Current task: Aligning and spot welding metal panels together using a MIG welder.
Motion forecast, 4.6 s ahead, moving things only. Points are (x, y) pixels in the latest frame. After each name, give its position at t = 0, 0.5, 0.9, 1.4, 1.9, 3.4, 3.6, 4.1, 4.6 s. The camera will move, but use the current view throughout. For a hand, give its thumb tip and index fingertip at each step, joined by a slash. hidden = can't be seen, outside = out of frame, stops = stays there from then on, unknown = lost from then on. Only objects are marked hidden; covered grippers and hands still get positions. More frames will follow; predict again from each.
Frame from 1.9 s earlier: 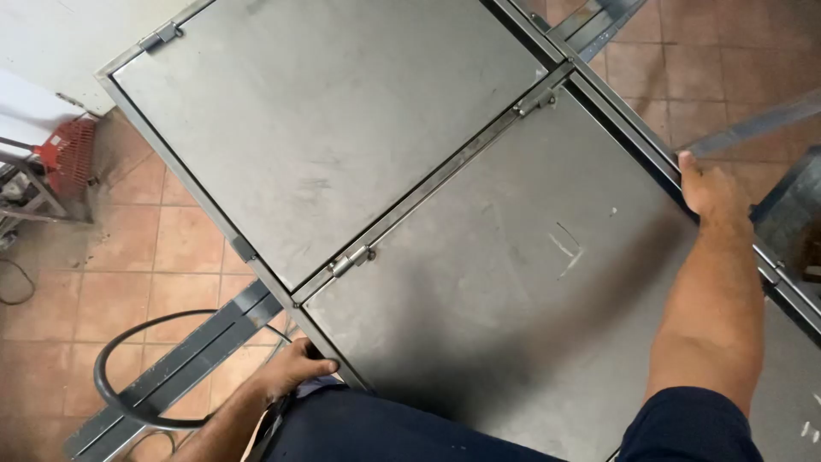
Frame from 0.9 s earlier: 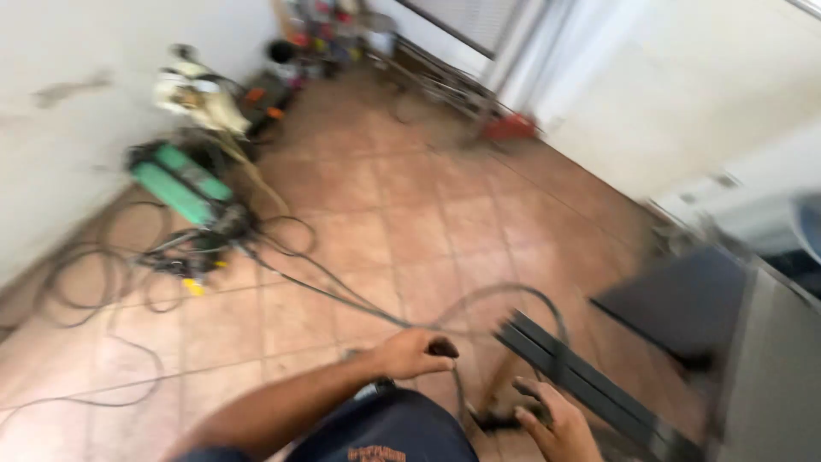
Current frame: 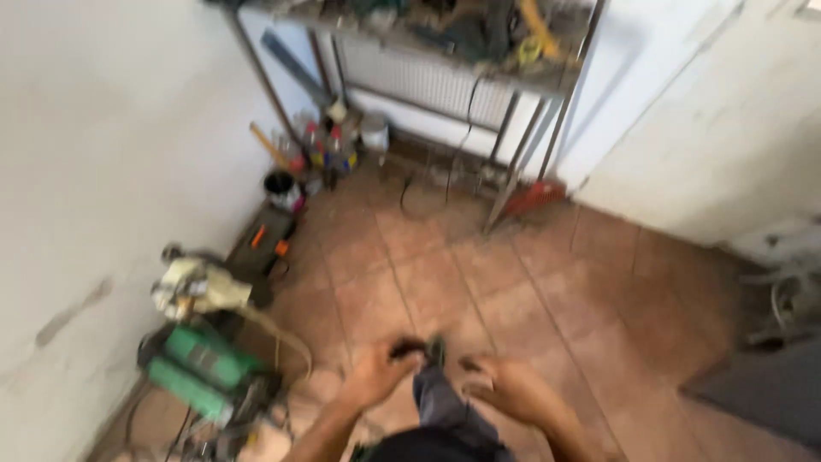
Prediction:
left hand: (419, 356)/(424, 345) (443, 164)/(440, 159) (483, 104)/(488, 83) outside (504, 11)/outside outside outside outside outside
right hand: (465, 390)/(461, 360) (484, 209)/(481, 198) (500, 102)/(518, 94) (515, 78)/(534, 73) (506, 71)/(516, 71) outside outside outside outside

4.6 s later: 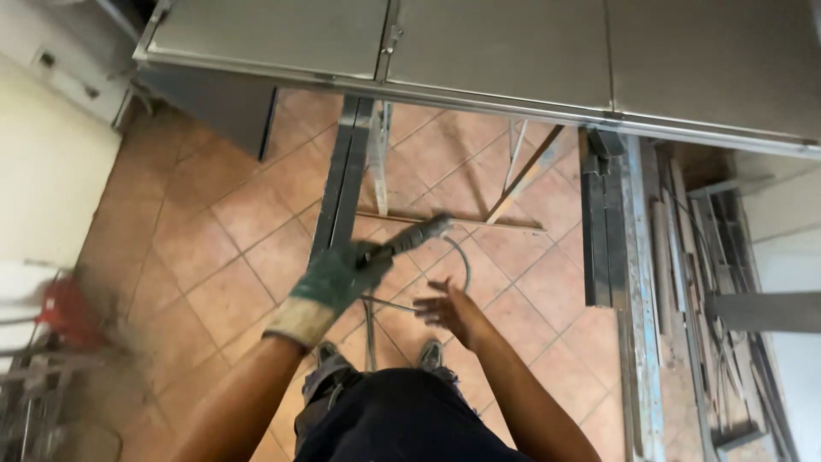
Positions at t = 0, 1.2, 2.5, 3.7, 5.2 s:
black MIG welding torch: (405, 240) (536, 92) (462, 99) (455, 90) (452, 92)
left hand: (389, 283)/(389, 264) (400, 88)/(417, 76) outside (436, 1)/outside outside
right hand: (453, 277)/(427, 284) (539, 78)/(519, 109) (463, 72)/(455, 102) (451, 66)/(446, 92) (448, 68)/(451, 94)

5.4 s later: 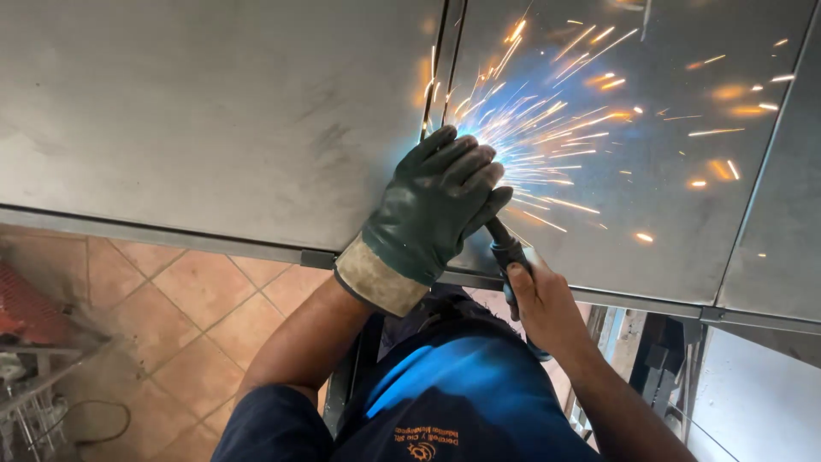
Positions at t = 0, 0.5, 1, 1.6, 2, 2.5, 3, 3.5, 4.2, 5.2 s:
black MIG welding torch: (508, 253) (526, 255) (510, 252) (509, 256) stops
left hand: (512, 182)/(501, 169) (484, 165)/(482, 149) (457, 139)/(462, 118) (509, 182)/(502, 166) (510, 184)/(501, 167) (430, 137)/(446, 113) (514, 189)/(505, 176) (508, 189)/(502, 172) (443, 138)/(451, 117) (517, 188)/(508, 170)
right hand: (512, 266)/(508, 300) (535, 262)/(519, 288) (525, 261)/(508, 287) (517, 265)/(511, 297) (509, 270)/(510, 305) (519, 272)/(513, 291) (515, 270)/(509, 295) (507, 275)/(512, 305) (523, 270)/(508, 293) (508, 277)/(513, 309)

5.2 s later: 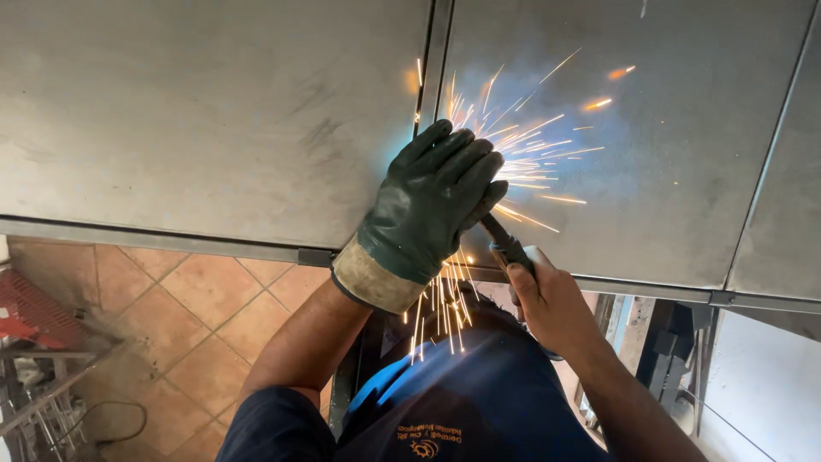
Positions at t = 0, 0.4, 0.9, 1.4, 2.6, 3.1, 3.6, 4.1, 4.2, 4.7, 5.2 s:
black MIG welding torch: (509, 250) (522, 253) (509, 251) (514, 252) (541, 252) (535, 285) (484, 388) (508, 424) (490, 450) (466, 458) (410, 350)
left hand: (515, 174)/(505, 156) (453, 138)/(457, 112) (490, 165)/(485, 136) (512, 182)/(506, 159) (432, 195)/(432, 172) (364, 344)/(368, 333) outside/(353, 451) outside outside outside/(189, 444) (298, 258)/(323, 237)
right hand: (509, 266)/(515, 298) (530, 265)/(517, 287) (521, 260)/(512, 288) (515, 268)/(520, 295) (550, 263)/(533, 278) (546, 291)/(521, 298) (494, 398)/(469, 377) (505, 446)/(496, 400) outside/(475, 426) outside/(456, 456) (395, 377)/(421, 354)

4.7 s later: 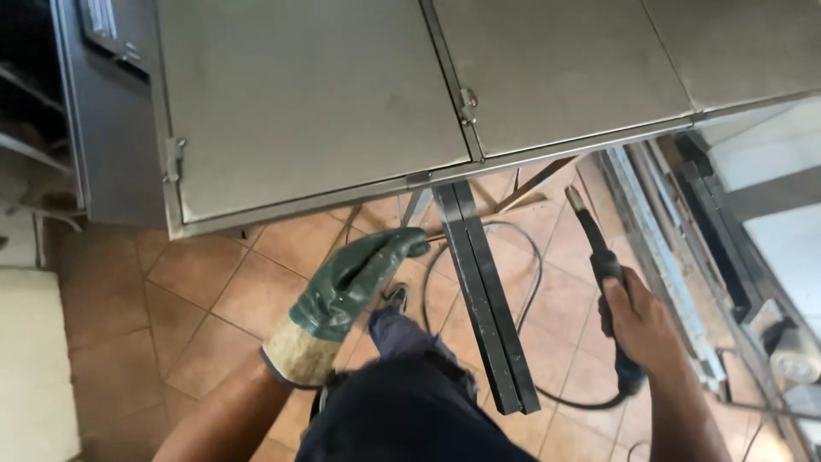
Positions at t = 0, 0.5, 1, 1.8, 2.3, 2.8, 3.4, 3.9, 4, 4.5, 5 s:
black MIG welding torch: (607, 269) (517, 212) (474, 194) (472, 195) (474, 201) (474, 202) (473, 194) (479, 195) (479, 205) (476, 199) (471, 203)
left hand: (394, 251)/(417, 231) (440, 85)/(448, 70) (450, 22)/(461, 6) (499, 94)/(504, 73) (488, 95)/(492, 92) (490, 30)/(496, 20) (505, 104)/(500, 89) (500, 76)/(493, 75) (495, 49)/(500, 40) (498, 49)/(501, 40) (502, 101)/(493, 92)
right hand: (608, 277)/(599, 285) (518, 225)/(525, 218) (469, 204)/(486, 197) (466, 201)/(485, 200) (462, 208)/(487, 207) (468, 209)/(487, 203) (466, 202)/(482, 201) (470, 203)/(493, 198) (473, 216)/(492, 207) (470, 205)/(488, 201) (458, 208)/(483, 218)

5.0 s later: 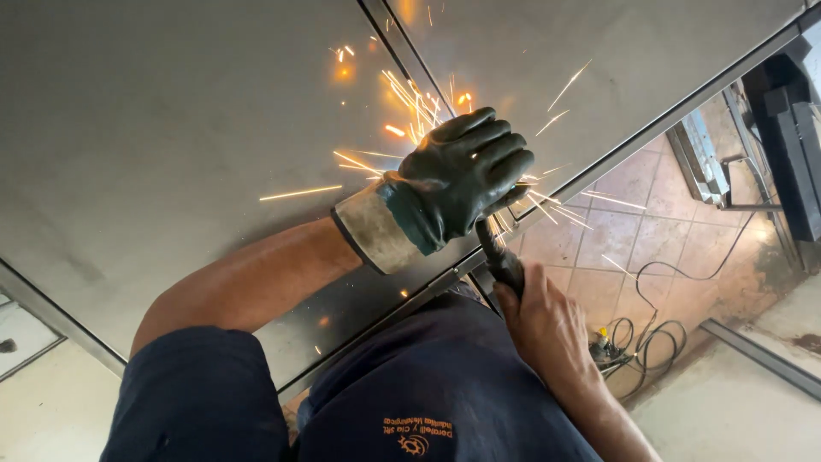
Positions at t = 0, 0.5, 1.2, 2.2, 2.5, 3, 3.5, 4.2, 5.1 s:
left hand: (540, 186)/(520, 163) (539, 181)/(516, 166) (509, 115)/(515, 84) (532, 185)/(524, 162) (512, 111)/(517, 90) (521, 130)/(522, 108) (532, 195)/(530, 161) (532, 155)/(525, 137) (540, 186)/(533, 158)
right hand: (495, 288)/(523, 278) (505, 287)/(534, 270) (507, 291)/(526, 264) (497, 289)/(520, 279) (512, 304)/(528, 273) (506, 293)/(526, 267) (495, 294)/(520, 282) (509, 301)/(527, 272) (507, 294)/(528, 279)

